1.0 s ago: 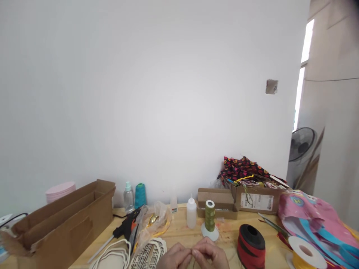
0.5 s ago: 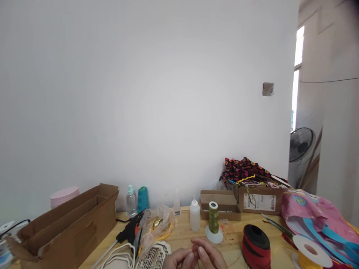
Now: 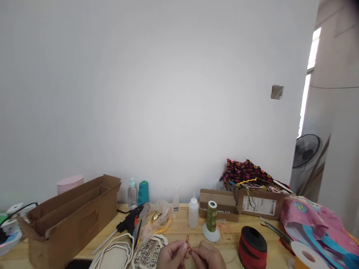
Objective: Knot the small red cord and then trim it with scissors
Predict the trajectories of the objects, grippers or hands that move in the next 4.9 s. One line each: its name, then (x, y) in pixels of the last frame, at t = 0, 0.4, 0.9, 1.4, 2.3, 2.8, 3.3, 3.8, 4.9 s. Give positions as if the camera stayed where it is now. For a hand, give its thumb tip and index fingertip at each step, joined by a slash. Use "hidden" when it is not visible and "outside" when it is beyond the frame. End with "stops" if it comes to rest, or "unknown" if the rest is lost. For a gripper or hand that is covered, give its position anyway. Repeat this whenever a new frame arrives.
small red cord with green tassel: hidden (189, 249) (190, 250) (190, 251) (193, 253) (193, 257) (197, 261) (192, 250) (194, 254)

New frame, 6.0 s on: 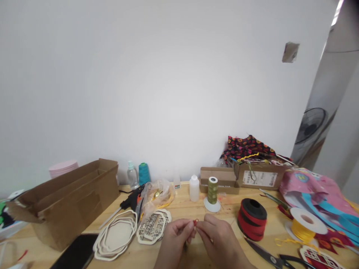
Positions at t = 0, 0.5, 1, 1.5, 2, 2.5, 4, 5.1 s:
small red cord with green tassel: (195, 223) (193, 221) (195, 224) (196, 223) (200, 195) (234, 127) (180, 217) (178, 221)
left hand: (196, 222)/(196, 235) (193, 219)/(195, 230) (198, 224)/(199, 234) (196, 223)/(197, 237) (203, 196)/(207, 204) (233, 128)/(239, 135) (178, 216)/(181, 226) (177, 217)/(177, 235)
right hand: (201, 226)/(199, 237) (197, 225)/(195, 218) (199, 224)/(194, 228) (199, 223)/(195, 227) (203, 196)/(200, 198) (238, 116)/(231, 127) (181, 219)/(181, 233) (178, 228)/(174, 236)

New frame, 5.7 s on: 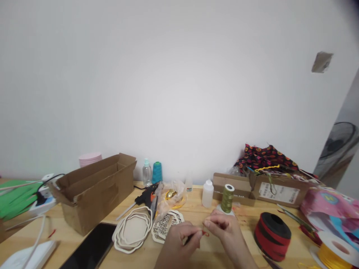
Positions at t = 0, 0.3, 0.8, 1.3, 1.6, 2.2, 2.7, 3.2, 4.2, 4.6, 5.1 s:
small red cord with green tassel: (204, 233) (202, 232) (197, 228) (202, 228) (199, 227) (204, 234) (198, 226) (198, 227) (199, 226) (202, 234) (201, 229)
left hand: (200, 231)/(201, 251) (200, 232)/(199, 253) (194, 225)/(196, 238) (201, 226)/(199, 243) (199, 223)/(198, 237) (201, 232)/(197, 254) (196, 225)/(197, 237) (195, 227)/(196, 243) (196, 226)/(196, 243) (199, 235)/(203, 246) (198, 229)/(197, 248)
right hand: (204, 220)/(205, 232) (201, 225)/(203, 237) (202, 234)/(198, 241) (204, 220)/(204, 234) (202, 224)/(201, 234) (201, 224)/(201, 236) (201, 230)/(200, 243) (203, 231)/(202, 242) (203, 228)/(203, 243) (204, 228)/(203, 236) (201, 225)/(200, 234)

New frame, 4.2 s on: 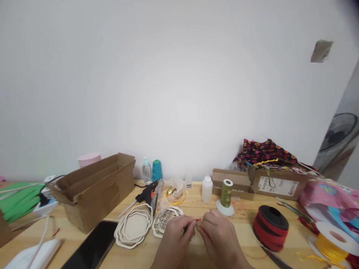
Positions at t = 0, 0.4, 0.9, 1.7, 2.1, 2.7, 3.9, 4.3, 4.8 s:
small red cord with green tassel: (197, 220) (200, 228) (200, 223) (197, 218) (196, 222) (198, 222) (197, 222) (198, 224) (195, 220)
left hand: (195, 221)/(195, 237) (198, 230)/(202, 240) (196, 224)/(195, 241) (197, 216)/(195, 234) (198, 223)/(197, 239) (197, 220)/(202, 231) (198, 220)/(199, 226) (199, 223)/(199, 235) (195, 218)/(192, 233)
right hand: (202, 223)/(202, 236) (202, 223)/(201, 230) (199, 220)/(199, 228) (202, 219)/(201, 229) (200, 218)/(200, 226) (201, 219)/(200, 224) (202, 221)/(199, 227) (199, 220)/(201, 227) (200, 222)/(197, 227)

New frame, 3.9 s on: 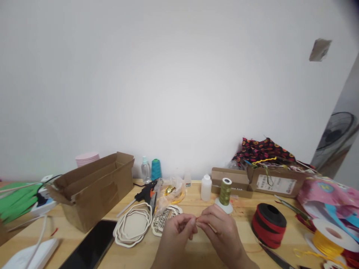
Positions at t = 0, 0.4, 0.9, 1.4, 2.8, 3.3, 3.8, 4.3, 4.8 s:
left hand: (197, 218)/(198, 224) (198, 221)/(198, 233) (194, 216)/(191, 232) (193, 215)/(194, 227) (193, 214)/(192, 227) (193, 213)/(191, 227) (191, 212)/(189, 226) (193, 217)/(194, 227) (193, 217)/(194, 228)
right hand: (201, 220)/(198, 225) (198, 218)/(200, 225) (199, 220)/(196, 225) (198, 218)/(195, 227) (198, 219)/(194, 225) (195, 216)/(196, 224) (202, 209)/(191, 219) (197, 220)/(195, 230) (196, 220)/(192, 220)

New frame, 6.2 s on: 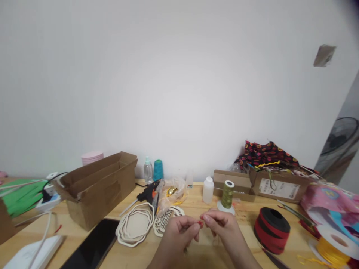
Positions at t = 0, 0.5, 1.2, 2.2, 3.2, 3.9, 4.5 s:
left hand: (200, 223)/(201, 232) (198, 218)/(198, 228) (201, 226)/(201, 241) (195, 219)/(199, 227) (199, 229)/(202, 242) (196, 226)/(198, 242) (198, 228)/(200, 244)
right hand: (203, 216)/(200, 223) (198, 226)/(195, 235) (198, 226)/(196, 238) (201, 225)/(198, 232) (201, 220)/(202, 228) (201, 226)/(198, 233) (199, 219)/(200, 225)

